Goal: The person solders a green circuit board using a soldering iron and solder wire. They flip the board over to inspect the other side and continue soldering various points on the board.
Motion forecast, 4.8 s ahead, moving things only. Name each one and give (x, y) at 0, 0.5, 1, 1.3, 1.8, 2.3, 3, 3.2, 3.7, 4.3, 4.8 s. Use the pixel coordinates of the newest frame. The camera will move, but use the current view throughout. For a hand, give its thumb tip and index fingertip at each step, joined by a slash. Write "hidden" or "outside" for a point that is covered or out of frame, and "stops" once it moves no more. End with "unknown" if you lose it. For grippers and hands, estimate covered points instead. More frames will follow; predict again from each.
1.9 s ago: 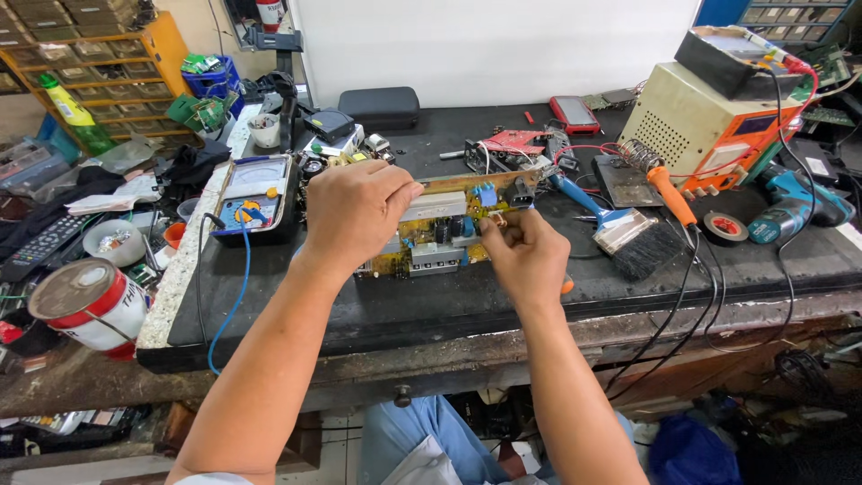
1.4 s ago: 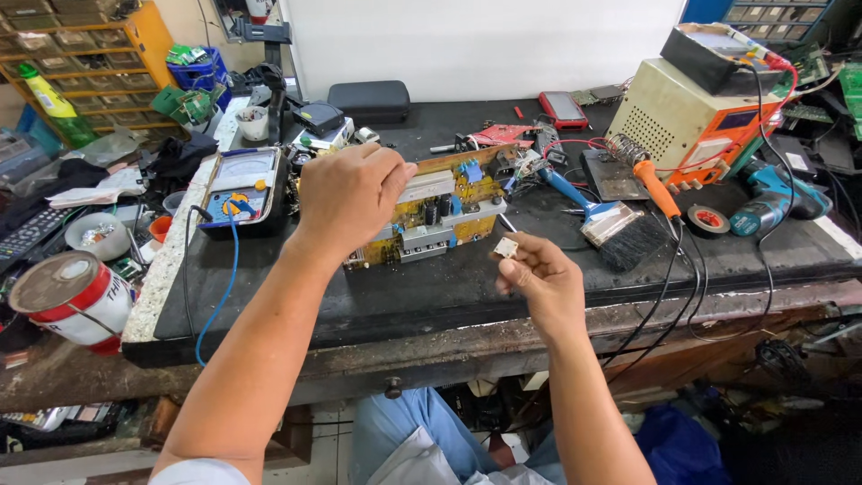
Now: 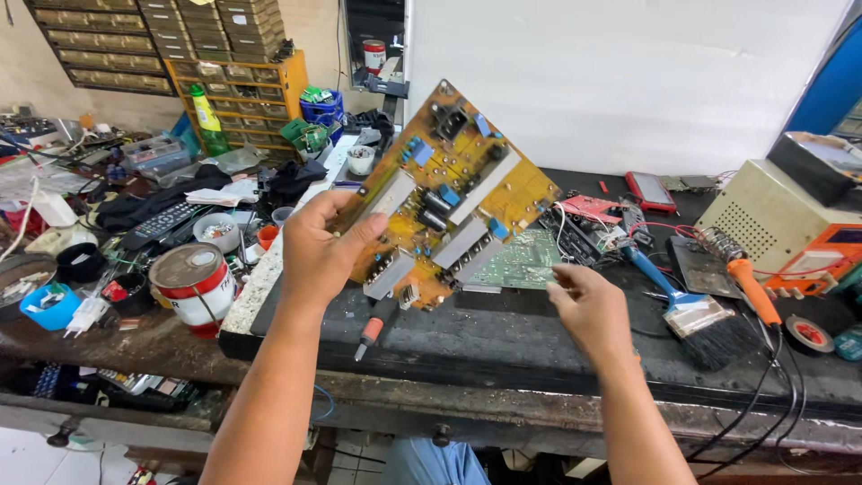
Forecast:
yellow circuit board with bright green underside: (442, 199) (526, 259) (546, 265) (544, 263) (544, 263) (543, 262) (540, 262) (544, 266) (578, 331) (556, 378) (553, 380)
left hand: (390, 217)/(370, 204) (489, 248)/(479, 226) (524, 242)/(522, 216) (534, 230)/(529, 206) (534, 233)/(528, 206) (537, 230)/(524, 209) (536, 225)/(523, 211) (526, 241)/(524, 215) (530, 344)/(534, 322) (522, 393)/(517, 368) (473, 249)/(458, 260)
right hand: (550, 289)/(555, 268) (605, 342)/(616, 319) (609, 346)/(622, 321) (609, 344)/(624, 323) (610, 341)/(622, 321) (609, 341)/(624, 321) (608, 343)/(621, 323) (607, 344)/(622, 325) (657, 382)/(651, 352) (649, 406)/(624, 370) (650, 406)/(624, 371)

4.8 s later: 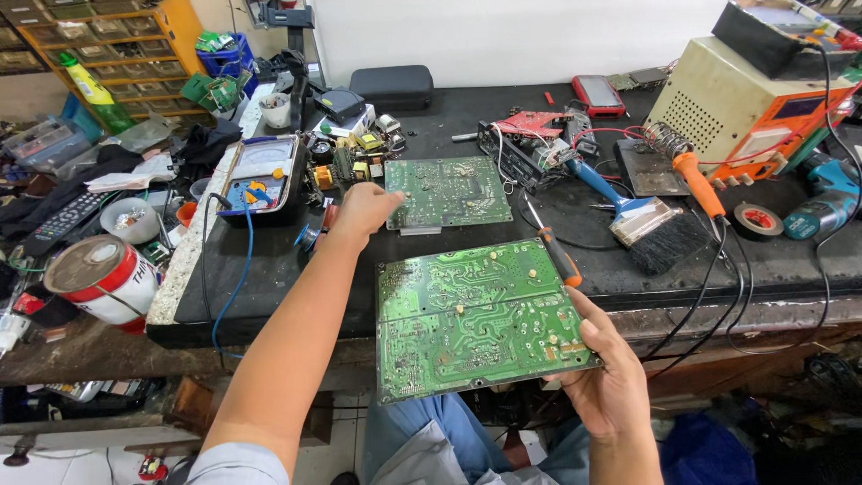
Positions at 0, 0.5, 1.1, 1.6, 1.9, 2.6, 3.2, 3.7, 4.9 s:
yellow circuit board with bright green underside: (482, 318) (451, 272) (445, 221) (441, 181) stops
dark green circuit board: (446, 191) (440, 139) (442, 202) (447, 243) (450, 244) (457, 260) stops
orange soldering iron: (694, 176) (694, 176) (694, 176) (694, 176) (694, 176) (694, 176) (700, 172) (729, 220) (578, 294)
red and black desoldering pump: (327, 218) (327, 218) (327, 218) (327, 218) (327, 218) (327, 218) (327, 218) (311, 231) (329, 267)
left hand: (402, 192)/(388, 206) (388, 144)/(378, 147) (365, 215)/(359, 212) (395, 253)/(385, 250) (407, 280)/(387, 252) (423, 310)/(377, 259) (358, 258)/(336, 238) (349, 242)/(330, 236) (390, 260)/(380, 247)
right hand: (584, 325)/(562, 293) (538, 291)/(536, 259) (565, 202)/(555, 190) (521, 257)/(523, 233) (523, 271)/(525, 250) (538, 276)/(545, 255) (736, 187)/(732, 183) (750, 230)/(760, 251) (574, 281)/(580, 283)

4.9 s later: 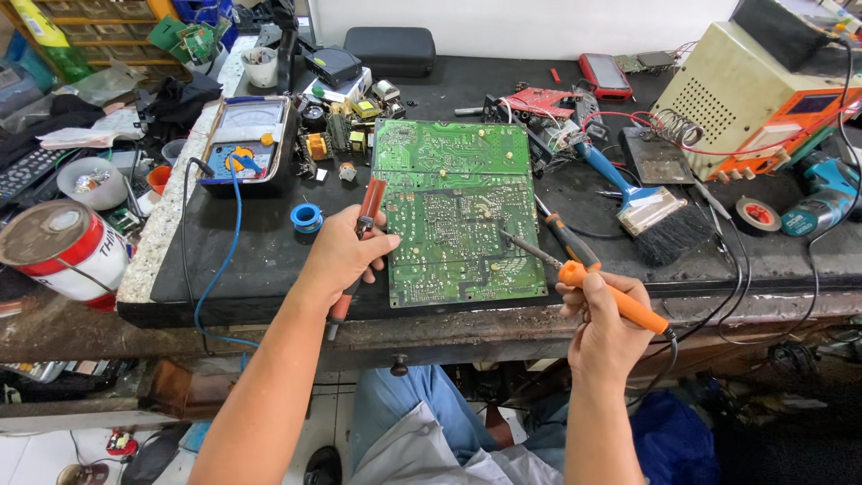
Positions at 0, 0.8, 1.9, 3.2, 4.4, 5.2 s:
orange soldering iron: (590, 284) (574, 288) (568, 294) (553, 303) stops
right hand: (590, 272)/(595, 274) (576, 282)/(581, 279) (560, 296)/(573, 286) (550, 301)/(560, 299) (544, 305)/(556, 299) (549, 303)/(562, 295)

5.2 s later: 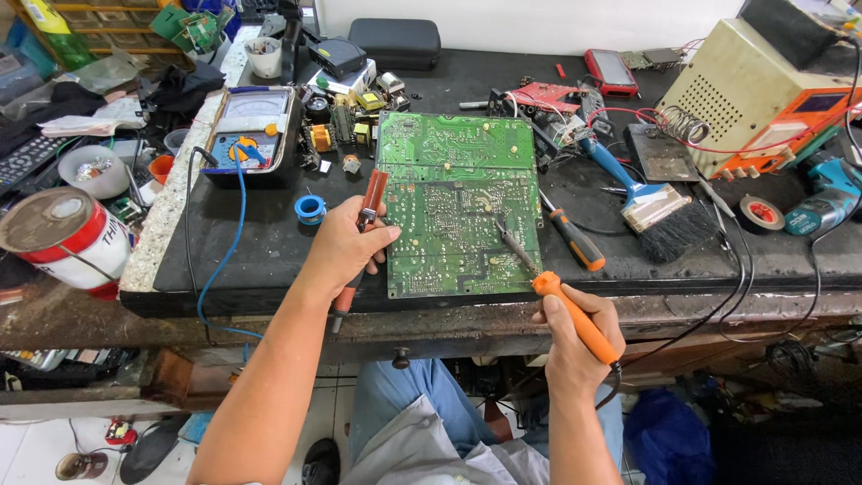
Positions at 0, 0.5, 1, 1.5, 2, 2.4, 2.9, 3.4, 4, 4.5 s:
orange soldering iron: (559, 298) (568, 290) (596, 251) (566, 290) (579, 284) (582, 278) (576, 282) (584, 273) (577, 279) (575, 279)
red and black desoldering pump: (357, 249) (357, 250) (357, 248) (358, 248) (358, 249) (358, 249) (358, 248) (358, 247) (358, 247) (405, 170)
left hand: (395, 232)/(387, 217) (395, 232)/(384, 218) (395, 232)/(384, 219) (397, 231)/(385, 218) (394, 232)/(384, 217) (395, 233)/(384, 218) (396, 232)/(385, 218) (396, 232)/(385, 217) (397, 232)/(385, 217) (427, 179)/(432, 145)
right hand: (553, 298)/(566, 291) (556, 294)/(576, 280) (590, 266)/(596, 241) (550, 295)/(572, 274) (567, 295)/(584, 273) (570, 297)/(584, 268) (561, 303)/(569, 275) (573, 289)/(578, 264) (562, 297)/(564, 270) (562, 295)/(563, 268)

